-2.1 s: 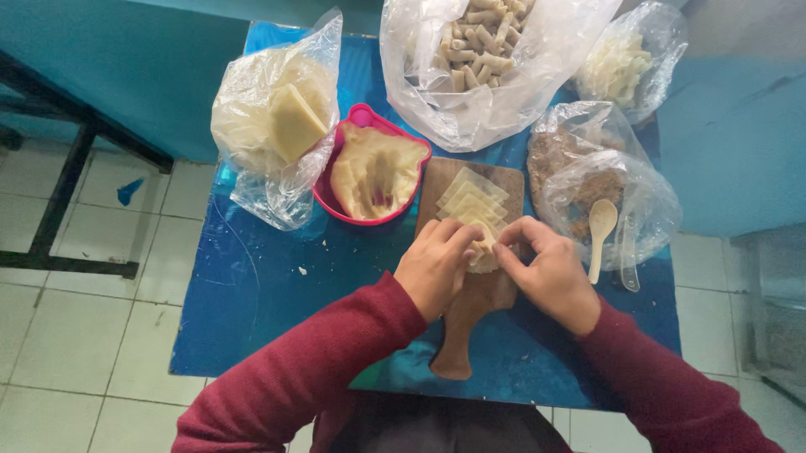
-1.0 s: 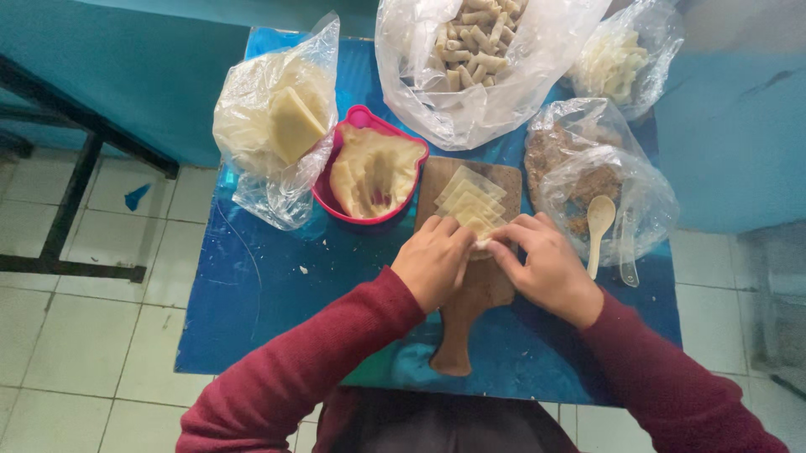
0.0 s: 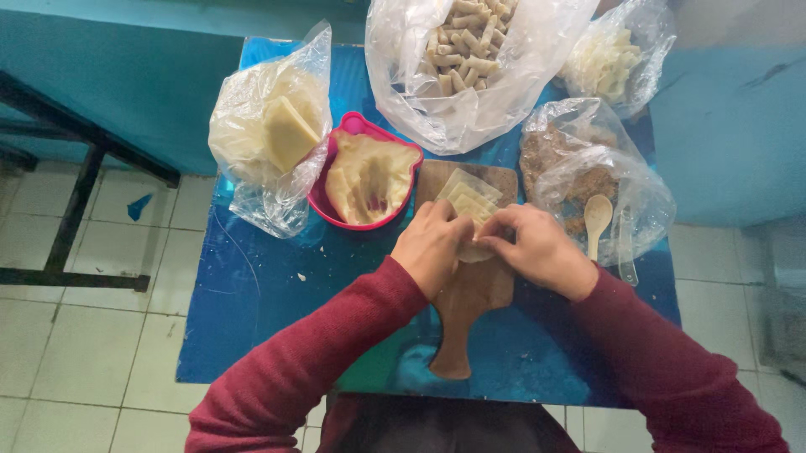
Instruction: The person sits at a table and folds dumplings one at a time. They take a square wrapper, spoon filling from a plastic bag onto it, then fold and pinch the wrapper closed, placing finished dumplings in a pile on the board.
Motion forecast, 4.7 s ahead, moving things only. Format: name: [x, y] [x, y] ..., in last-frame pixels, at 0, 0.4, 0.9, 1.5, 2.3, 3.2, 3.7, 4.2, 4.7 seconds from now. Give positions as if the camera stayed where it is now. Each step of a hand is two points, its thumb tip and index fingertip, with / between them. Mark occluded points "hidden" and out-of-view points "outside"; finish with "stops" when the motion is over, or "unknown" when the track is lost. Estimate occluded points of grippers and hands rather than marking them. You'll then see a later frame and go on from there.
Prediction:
cream plastic spoon: [596, 225] [596, 225] [596, 225] [596, 225] [596, 225] [599, 224] [600, 223] [622, 198] [599, 190]
thin dumpling wrapper: [474, 242] [474, 236] [477, 228] [472, 225] [468, 215] [500, 166] hidden hidden hidden
left hand: [454, 247]/[464, 236] [456, 248]/[461, 235] [458, 238]/[465, 224] [447, 240]/[459, 227] [450, 234]/[461, 202] [461, 178]/[485, 151] [477, 190]/[482, 173] [453, 245]/[437, 219] [460, 260]/[439, 202]
right hand: [487, 244]/[486, 238] [486, 241]/[485, 236] [487, 228]/[481, 221] [484, 229]/[482, 224] [492, 232]/[474, 215] [556, 230]/[562, 217] [590, 266]/[611, 248] [628, 203]/[628, 197] [626, 192]/[609, 184]

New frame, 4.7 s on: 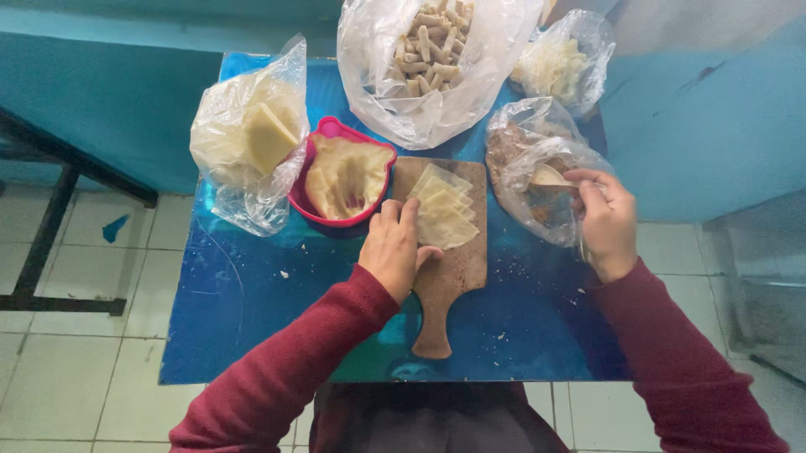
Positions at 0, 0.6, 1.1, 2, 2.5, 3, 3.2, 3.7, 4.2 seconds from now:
cream plastic spoon: [560, 181] [566, 186] [501, 220] [557, 204] [545, 216] stops
left hand: [437, 253]/[414, 198] [429, 243]/[411, 226] [424, 238]/[413, 226] [423, 237]/[429, 212] [427, 238]/[434, 213] [433, 241]/[440, 217] [434, 244]/[443, 218] [432, 239]/[445, 210] [437, 250]/[437, 235]
right hand: [583, 181]/[568, 176] [600, 192]/[582, 182] [545, 224]/[522, 216] [561, 236]/[553, 213] [472, 243]/[457, 216] [471, 237]/[477, 231] [470, 237]/[474, 230] [460, 237]/[464, 211] [477, 228]/[467, 209]

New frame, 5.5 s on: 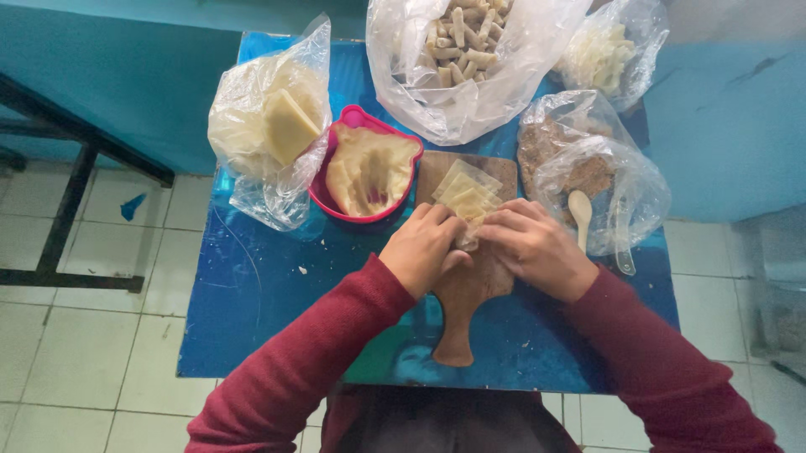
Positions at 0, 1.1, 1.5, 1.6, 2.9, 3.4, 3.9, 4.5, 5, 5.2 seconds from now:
thin dumpling wrapper: [470, 235] [464, 221] [465, 216] [466, 217] [469, 218] [472, 216] [472, 214] [474, 222] stops
left hand: [466, 260]/[459, 232] [456, 211]/[454, 214] [458, 209]/[452, 213] [458, 209]/[453, 213] [457, 206]/[450, 210] [459, 205]/[453, 210] [457, 205]/[451, 207] [460, 228]/[459, 225] [456, 240]/[458, 232] [462, 231]/[457, 226]
right hand: [491, 250]/[480, 235] [494, 252]/[467, 228] [496, 254]/[466, 224] [496, 253]/[466, 222] [499, 256]/[466, 230] [513, 259]/[478, 227] [513, 259]/[482, 228] [486, 235]/[482, 223] [481, 242]/[469, 217] [477, 230]/[472, 220]

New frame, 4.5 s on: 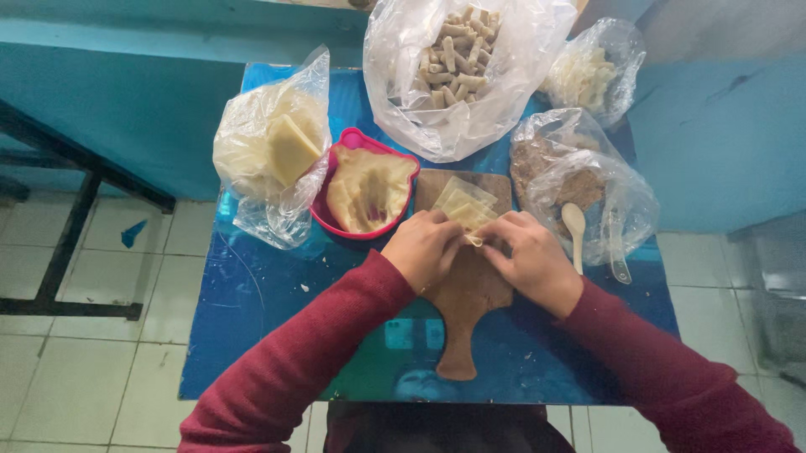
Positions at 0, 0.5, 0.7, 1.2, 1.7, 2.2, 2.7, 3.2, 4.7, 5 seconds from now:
left hand: [459, 243]/[458, 241] [456, 255]/[457, 247] [461, 247]/[456, 242] [458, 249]/[455, 244] [447, 265]/[457, 248] [448, 260]/[458, 241] [460, 241]/[455, 232] [454, 243]/[461, 233] [451, 237]/[457, 228] [459, 241]/[459, 225]
right hand: [485, 250]/[480, 238] [480, 256]/[467, 232] [476, 245]/[471, 235] [475, 244]/[465, 228] [484, 252]/[482, 234] [483, 252]/[479, 236] [480, 235]/[485, 232] [486, 232]/[480, 228] [477, 240]/[478, 230] [477, 230]/[477, 225]

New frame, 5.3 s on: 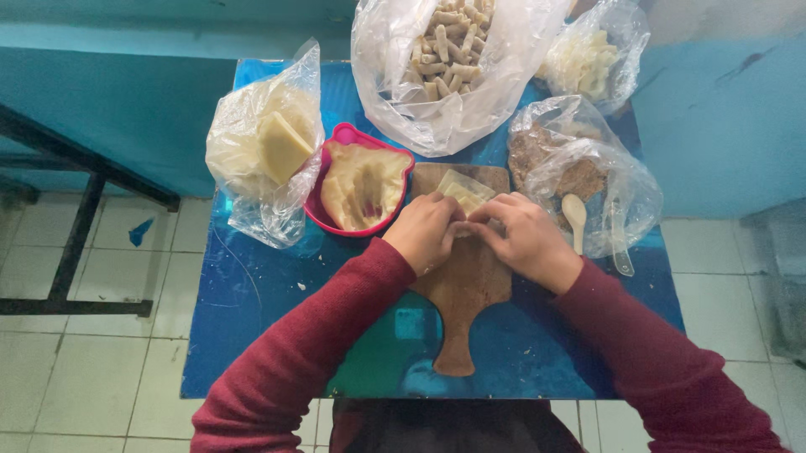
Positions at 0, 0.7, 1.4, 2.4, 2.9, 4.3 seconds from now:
thin dumpling wrapper: [463, 226] [464, 221] [465, 216] [464, 215] [463, 211] [478, 197]
left hand: [462, 226]/[457, 219] [447, 214]/[452, 215] [439, 226]/[452, 213] [443, 223]/[451, 217] [441, 223]/[451, 214] [461, 214]/[459, 191]
right hand: [474, 230]/[476, 222] [476, 223]/[483, 215] [480, 217]/[475, 214] [477, 216]/[479, 209] [481, 217]/[474, 213] [498, 200]/[495, 184]

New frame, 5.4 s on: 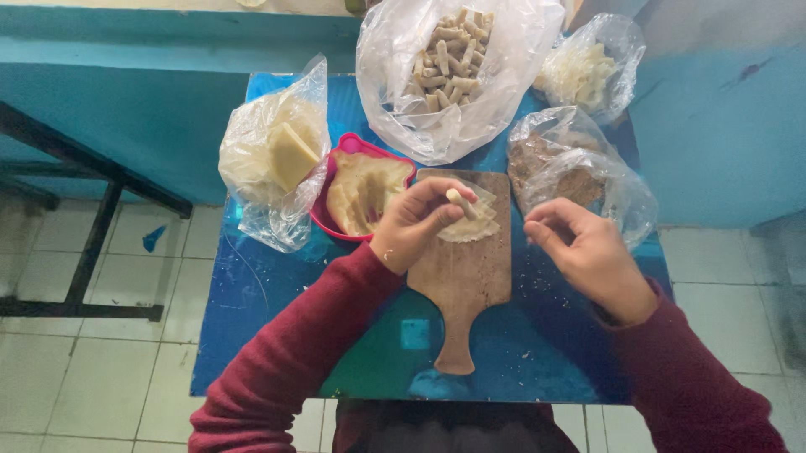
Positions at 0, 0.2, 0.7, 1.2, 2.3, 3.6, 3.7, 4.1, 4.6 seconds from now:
cream plastic spoon: hidden [574, 226] [577, 228] [580, 204] [594, 187] [599, 197] [579, 201] [559, 188] [546, 203]
thin dumpling wrapper: [460, 201] [442, 100] hidden hidden hidden hidden hidden hidden hidden
small stack of dumpling wrappers: [471, 225] [471, 225] [471, 225] [471, 225] [480, 243] [466, 271] stops
thin dumpling wrapper: hidden [467, 193] [467, 193] [467, 193] [467, 193] [467, 193] [467, 193] [479, 200] [479, 229]
left hand: [460, 210]/[468, 190] [440, 127]/[441, 99] [405, 79]/[339, 15] [430, 58]/outside [450, 261]/[462, 245] [435, 214]/[434, 208] [438, 206]/[436, 202] [472, 191]/[467, 177] [458, 223]/[454, 205]
right hand: [532, 229]/[530, 221] [547, 260]/[571, 238] [591, 249]/[596, 230] [584, 208]/[589, 199] [628, 182]/[614, 182] [650, 194]/[637, 192] [626, 196]/[612, 194] [605, 185]/[592, 181] [589, 196]/[575, 194]

